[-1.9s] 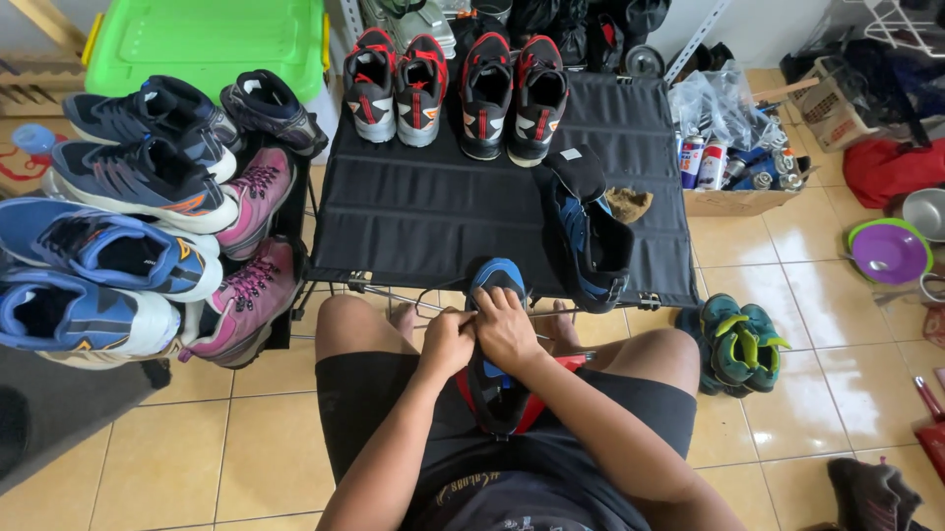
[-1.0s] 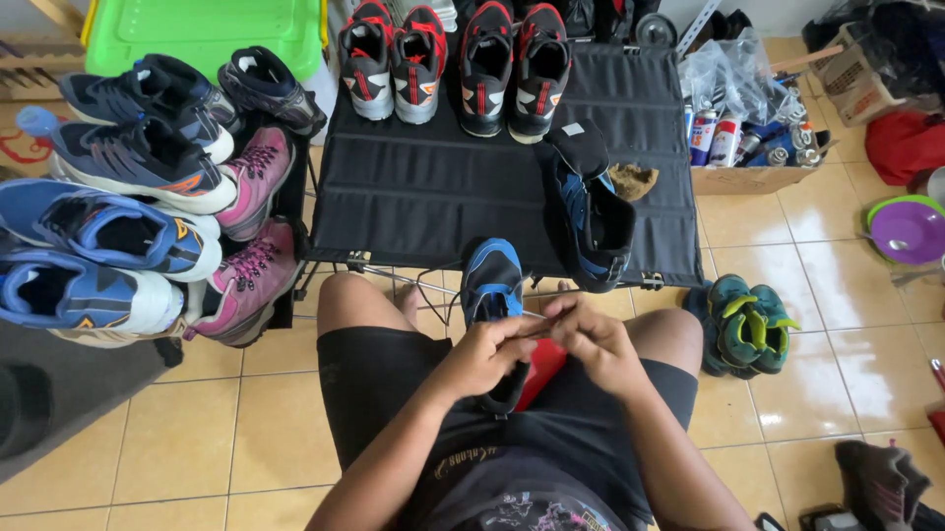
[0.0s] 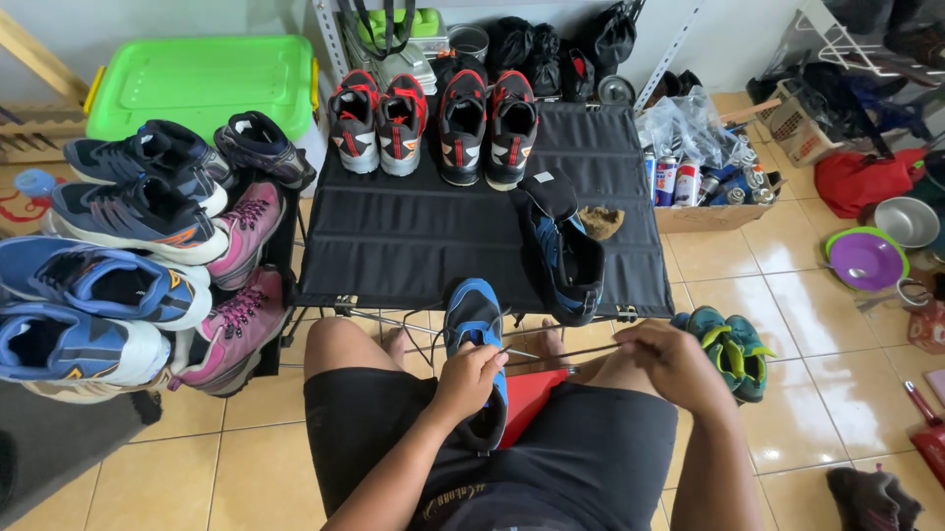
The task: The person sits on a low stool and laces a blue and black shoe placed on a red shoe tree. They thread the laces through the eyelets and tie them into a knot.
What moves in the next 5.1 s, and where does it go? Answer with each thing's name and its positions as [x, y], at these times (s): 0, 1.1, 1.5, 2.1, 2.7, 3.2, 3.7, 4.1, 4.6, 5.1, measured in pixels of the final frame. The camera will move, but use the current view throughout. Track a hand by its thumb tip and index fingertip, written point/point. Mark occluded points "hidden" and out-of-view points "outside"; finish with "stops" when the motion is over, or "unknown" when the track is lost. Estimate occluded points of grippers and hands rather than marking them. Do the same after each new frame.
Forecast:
blue and black shoe: [477, 342] [480, 367] stops
dark grey shoelace: [558, 355] [510, 408] [520, 399] [504, 396] [506, 395] [524, 371] [502, 357] [490, 390] [491, 337] [468, 326]
left hand: [505, 358]/[504, 363] [489, 383]/[485, 320] [518, 411]/[536, 367] [498, 398]/[511, 401] [502, 407]/[515, 417] [516, 398]/[528, 404] [477, 316]/[496, 323] [486, 350]/[490, 352] [513, 335]/[510, 344] [463, 286]/[453, 263]
right hand: [627, 354]/[611, 349] [547, 447]/[566, 446] [569, 471]/[587, 469] [530, 385]/[522, 374] [514, 392]/[512, 386] [541, 353]/[531, 354] [511, 405]/[495, 416] [554, 468]/[539, 493] [479, 381]/[474, 366] [478, 358]/[469, 372]

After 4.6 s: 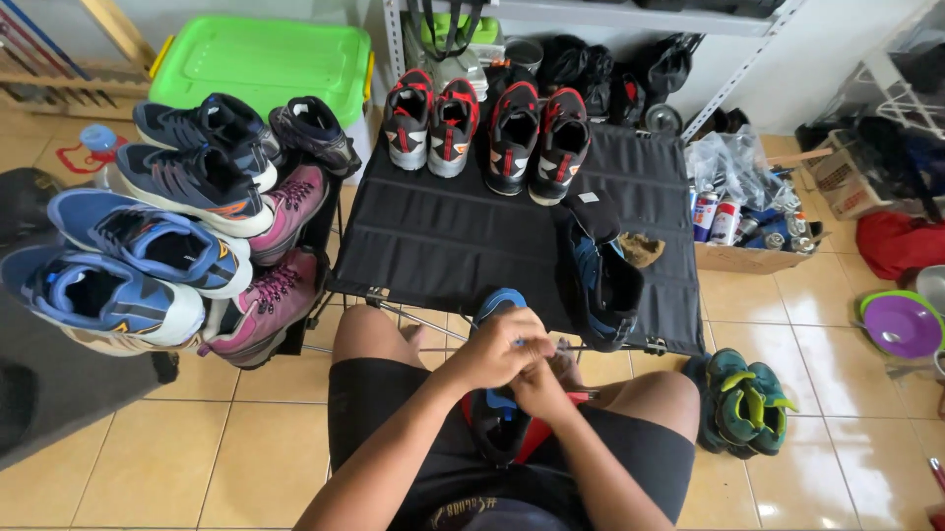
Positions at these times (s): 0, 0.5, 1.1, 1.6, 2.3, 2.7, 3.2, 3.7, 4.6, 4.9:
blue and black shoe: [501, 403] [501, 403] [501, 403] [501, 403] [501, 403] [501, 403] [501, 403] [501, 403] [508, 371] [507, 370]
dark grey shoelace: [523, 347] [500, 332] [517, 367] [548, 376] [518, 337] [503, 347] [470, 338] [517, 312] [437, 337] [437, 336]
left hand: [551, 350]/[545, 358] [499, 291]/[492, 266] [523, 307]/[529, 299] [525, 358]/[532, 359] [470, 334]/[475, 318] [293, 337]/[290, 330] [576, 383]/[566, 327] [474, 261]/[487, 263] [515, 356]/[513, 348] [514, 354]/[514, 346]
right hand: [501, 388]/[499, 372] [508, 366]/[496, 378] [513, 410]/[512, 434] [548, 438]/[542, 473] [631, 346]/[620, 333] [776, 336]/[765, 329] [607, 357]/[591, 328] [590, 367]/[593, 367] [527, 344]/[529, 332] [523, 346]/[532, 338]

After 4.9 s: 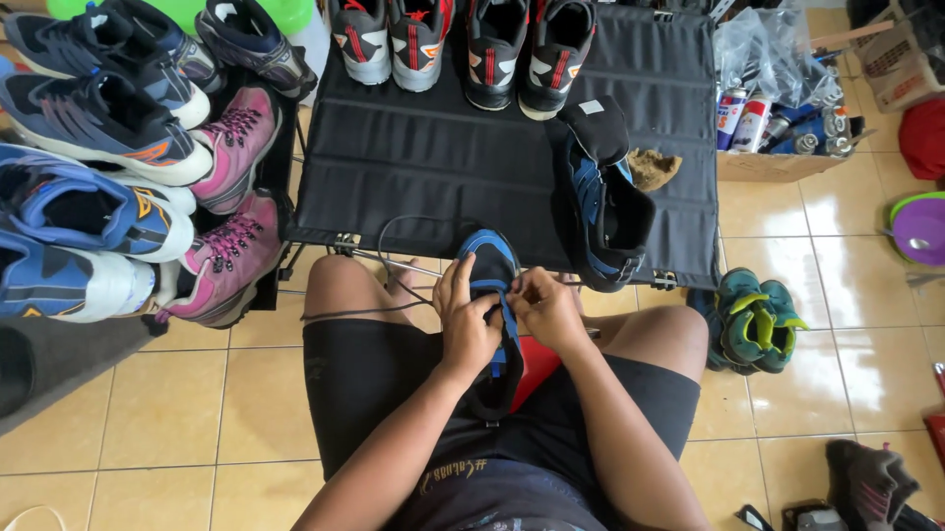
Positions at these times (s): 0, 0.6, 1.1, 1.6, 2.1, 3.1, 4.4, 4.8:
blue and black shoe: [498, 324] [497, 336] [508, 357] [499, 337] [503, 336] [506, 346] [504, 337] [504, 337]
dark grey shoelace: [416, 295] [411, 293] [423, 309] [407, 302] [418, 339] [415, 318] [431, 367] [447, 387]
left hand: [503, 309]/[502, 301] [495, 310]/[494, 309] [511, 332]/[510, 329] [472, 357]/[465, 358] [327, 379]/[319, 381] [503, 313]/[502, 318] [362, 398]/[360, 403] [427, 376]/[418, 363]
right hand: [512, 300]/[522, 290] [499, 306]/[506, 301] [497, 303]/[502, 290] [492, 340]/[508, 308] [517, 336]/[529, 320] [511, 326]/[522, 303] [525, 333]/[525, 311] [514, 331]/[506, 311]

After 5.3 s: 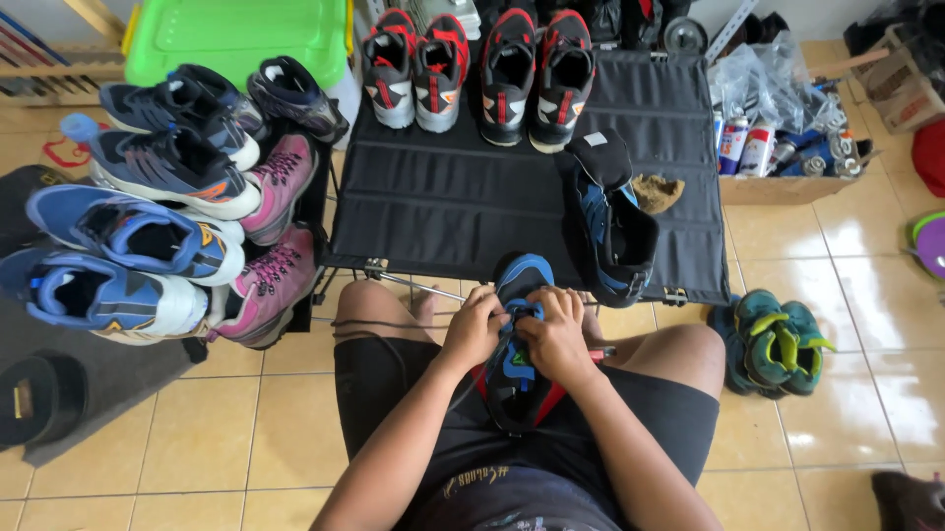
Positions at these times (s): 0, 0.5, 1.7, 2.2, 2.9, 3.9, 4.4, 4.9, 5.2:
dark grey shoelace: [428, 327] [490, 316] [500, 357] [503, 324] [505, 333] [521, 319] [536, 314] [543, 313] [524, 304]
left hand: [510, 321]/[501, 318] [510, 319]/[501, 328] [530, 307]/[533, 286] [511, 310]/[509, 302] [506, 307]/[503, 310] [516, 327]/[513, 316] [515, 317]/[516, 309] stops
right hand: [517, 335]/[519, 328] [526, 344]/[517, 337] [519, 303]/[519, 302] [511, 315]/[520, 308] [517, 328]/[515, 296] [534, 326]/[540, 314] [557, 335]/[564, 325] [561, 319]/[565, 315] [529, 317]/[536, 313]

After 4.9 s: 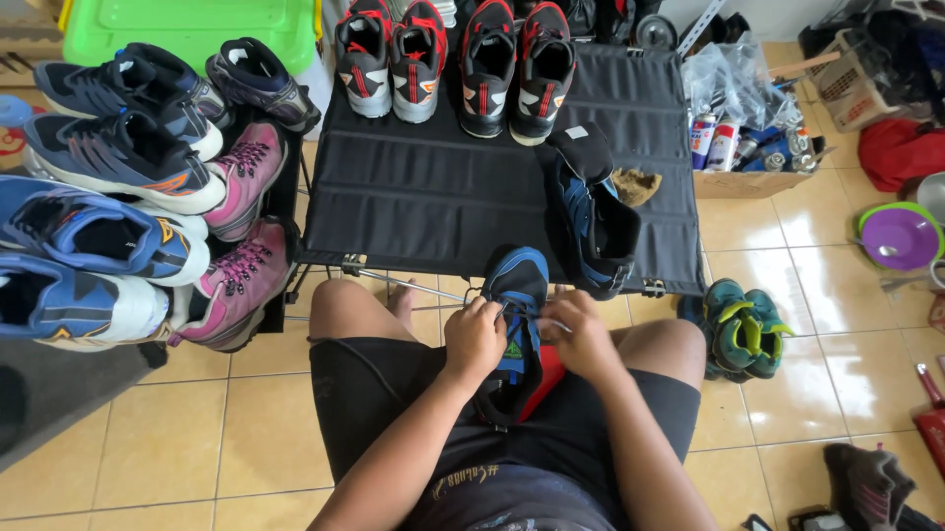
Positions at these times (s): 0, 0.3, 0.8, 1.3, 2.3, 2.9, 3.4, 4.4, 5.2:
dark grey shoelace: [524, 314] [506, 305] [547, 318] [488, 307] [488, 299] [521, 312] [504, 311] [509, 299] [496, 303]
left hand: [499, 316]/[500, 313] [501, 316]/[501, 311] [485, 311]/[486, 305] [482, 313]/[483, 309] [485, 315]/[484, 308] [482, 312]/[485, 307] [477, 313]/[480, 304] [476, 298]/[484, 294] [435, 270]/[435, 261]
right hand: [543, 321]/[546, 316] [510, 318]/[517, 314] [610, 334]/[609, 330] [494, 316]/[502, 312] [497, 314]/[502, 310] [579, 322]/[578, 321] [509, 325]/[525, 328] [562, 313]/[559, 311] [560, 311]/[560, 307]

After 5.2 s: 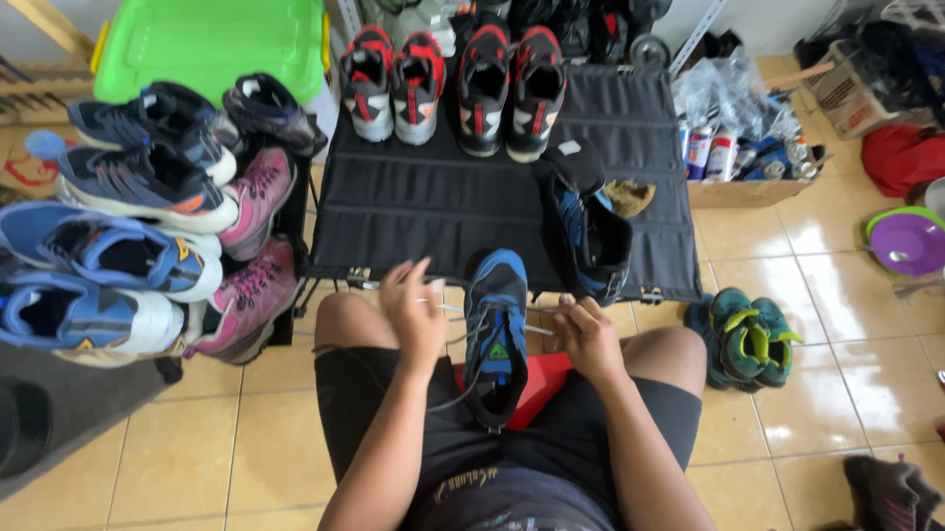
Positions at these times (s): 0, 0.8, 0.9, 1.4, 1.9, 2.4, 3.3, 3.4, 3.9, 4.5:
dark grey shoelace: [495, 310] [519, 319] [521, 325] [520, 334] [517, 333] [511, 334] [469, 310] [461, 309] [446, 308] [496, 319]
left hand: [435, 280]/[434, 271] [514, 329]/[505, 325] [524, 331]/[507, 334] [517, 346]/[513, 339] [515, 346]/[512, 339] [510, 345]/[512, 335] [439, 295]/[441, 304] [405, 288]/[407, 294] [342, 295]/[314, 281] [502, 333]/[500, 331]
right hand: [558, 316]/[557, 312] [535, 327]/[539, 326] [533, 325]/[537, 325] [523, 334]/[525, 325] [519, 336]/[527, 333] [511, 340]/[524, 337] [513, 344]/[519, 333] [516, 343]/[522, 332] [519, 342]/[527, 332] [517, 344]/[519, 329]

